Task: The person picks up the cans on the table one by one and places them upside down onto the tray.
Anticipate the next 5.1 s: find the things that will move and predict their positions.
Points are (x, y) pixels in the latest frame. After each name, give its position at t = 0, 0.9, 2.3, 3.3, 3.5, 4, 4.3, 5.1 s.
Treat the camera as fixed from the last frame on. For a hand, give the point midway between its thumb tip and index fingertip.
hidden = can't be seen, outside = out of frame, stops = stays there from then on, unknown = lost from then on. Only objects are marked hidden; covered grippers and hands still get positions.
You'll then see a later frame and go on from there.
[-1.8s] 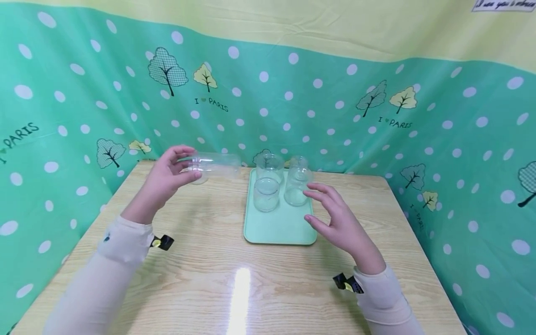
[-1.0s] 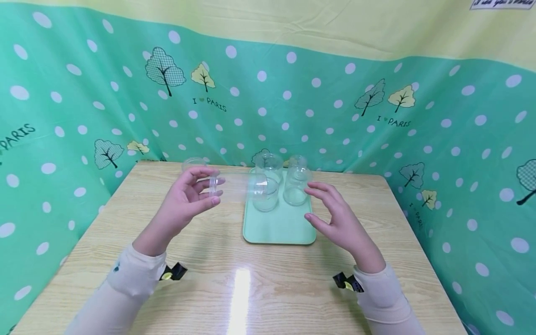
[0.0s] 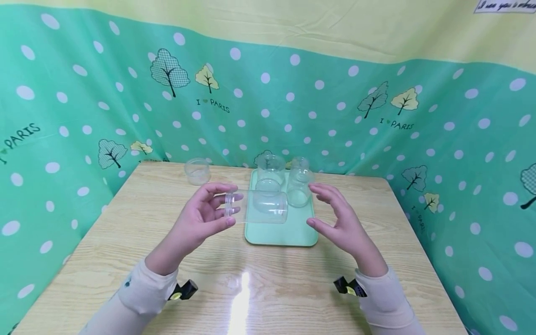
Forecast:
tall narrow clear plastic can: (257, 207) (268, 217) (271, 219) (273, 218) (275, 217) (281, 213) (288, 208) (296, 209)
left hand: (230, 206) (239, 217) (244, 219) (235, 218) (233, 220) (229, 220) (229, 221) (209, 221)
right hand: (306, 205) (293, 217) (288, 222) (290, 220) (292, 218) (294, 211) (296, 205) (297, 202)

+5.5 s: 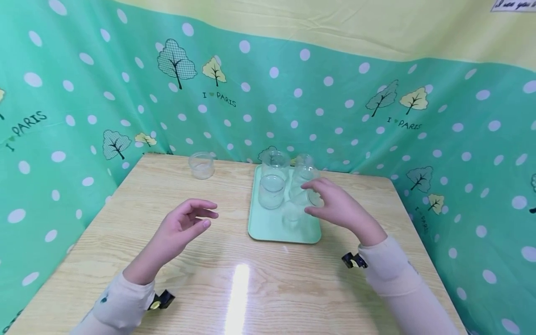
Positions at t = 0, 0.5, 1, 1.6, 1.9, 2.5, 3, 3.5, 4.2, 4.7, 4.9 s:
right hand: (301, 199) (300, 198) (299, 201) (299, 202) (299, 203) (298, 203) (298, 203) (296, 201) (298, 187) (304, 191) (303, 195)

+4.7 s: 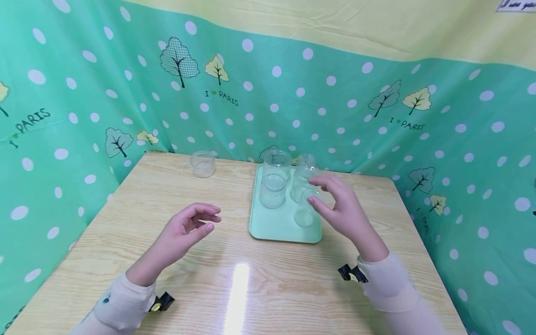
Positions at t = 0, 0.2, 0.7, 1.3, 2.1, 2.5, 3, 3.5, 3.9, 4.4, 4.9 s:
short wide clear plastic can: (204, 164) (204, 164) (204, 164) (204, 164) (204, 164) (204, 164) (210, 164) (210, 164) (210, 164) (211, 165) (217, 169)
left hand: (211, 220) (210, 221) (213, 223) (219, 214) (211, 170) (207, 160) (209, 160) (210, 160) (209, 162) (210, 165) (213, 168)

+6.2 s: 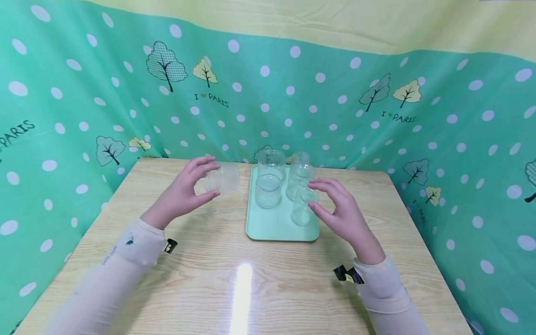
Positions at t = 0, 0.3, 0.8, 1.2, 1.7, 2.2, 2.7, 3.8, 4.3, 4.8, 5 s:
short wide clear plastic can: (221, 178) (227, 180) (237, 189) (245, 198) (251, 205) (258, 211) (264, 215) (270, 220) stops
left hand: (215, 181) (219, 184) (225, 194) (233, 205) (238, 212) (245, 215) (251, 218) (256, 225) unknown
right hand: (307, 196) (308, 196) (308, 195) (308, 195) (303, 198) (294, 204) (283, 213) (277, 223) stops

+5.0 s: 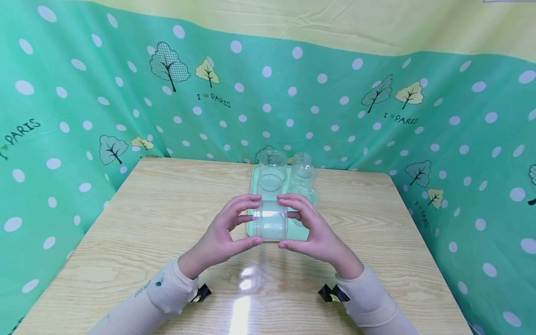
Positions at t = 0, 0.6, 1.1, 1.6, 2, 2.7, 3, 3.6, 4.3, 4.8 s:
short wide clear plastic can: (271, 221) (270, 220) (269, 220) (269, 220) (266, 218) (269, 211) (269, 209) (269, 208) (270, 211) (269, 213)
left hand: (257, 224) (257, 224) (255, 223) (250, 217) (244, 210) (238, 205) stops
right hand: (277, 225) (276, 224) (275, 224) (275, 223) (274, 222) (269, 212) (267, 210) (263, 209) (263, 211) (261, 213)

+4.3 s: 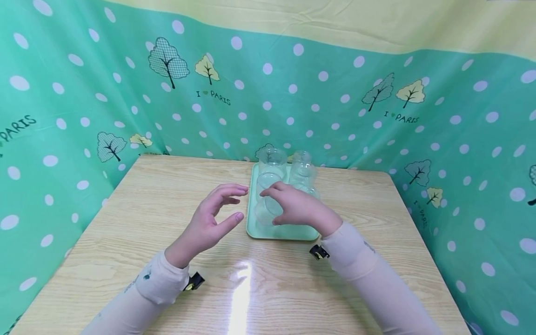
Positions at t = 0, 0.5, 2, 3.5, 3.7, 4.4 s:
right hand: (263, 210) (260, 212) (258, 217) stops

